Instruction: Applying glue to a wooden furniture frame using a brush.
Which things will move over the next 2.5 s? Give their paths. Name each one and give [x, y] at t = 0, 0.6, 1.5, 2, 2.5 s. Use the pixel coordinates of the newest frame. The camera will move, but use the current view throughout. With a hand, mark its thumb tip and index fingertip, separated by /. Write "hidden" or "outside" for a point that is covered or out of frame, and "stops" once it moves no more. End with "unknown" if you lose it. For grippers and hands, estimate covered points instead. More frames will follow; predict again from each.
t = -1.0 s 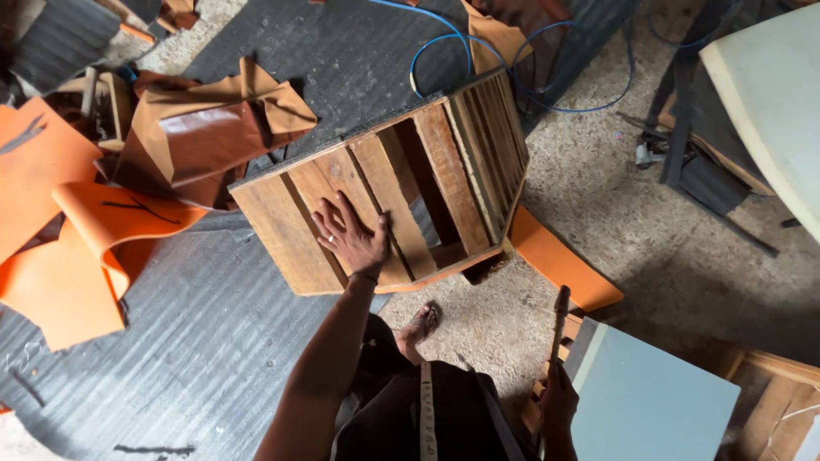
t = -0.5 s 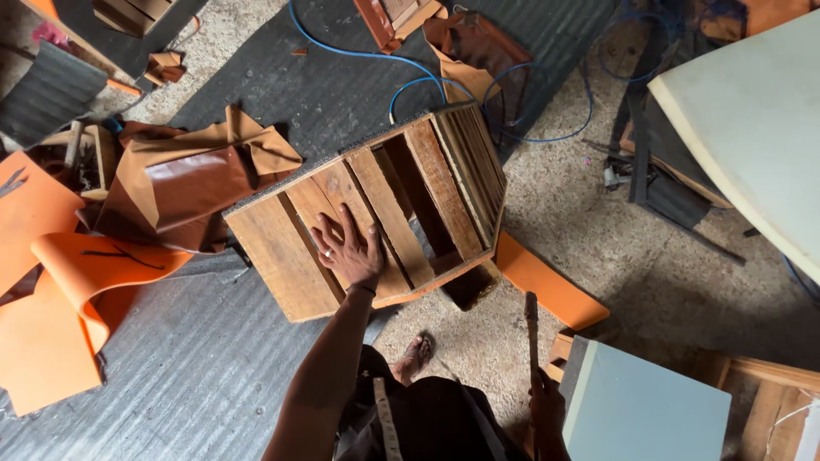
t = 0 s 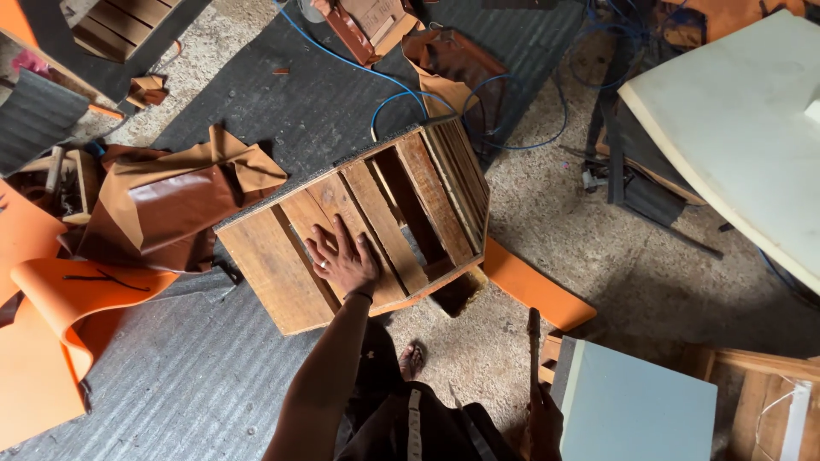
long-handled glue brush: [534, 359] [533, 326] [556, 301] [554, 305] [552, 326]
left hand: [363, 234]/[338, 216] [369, 237]/[327, 228] [364, 263]/[329, 270] [359, 263]/[354, 260] [339, 264]/[342, 281]
right hand: [537, 387]/[531, 385] [528, 356]/[528, 352] [543, 331]/[545, 330] [541, 337]/[544, 335] [540, 355]/[543, 353]

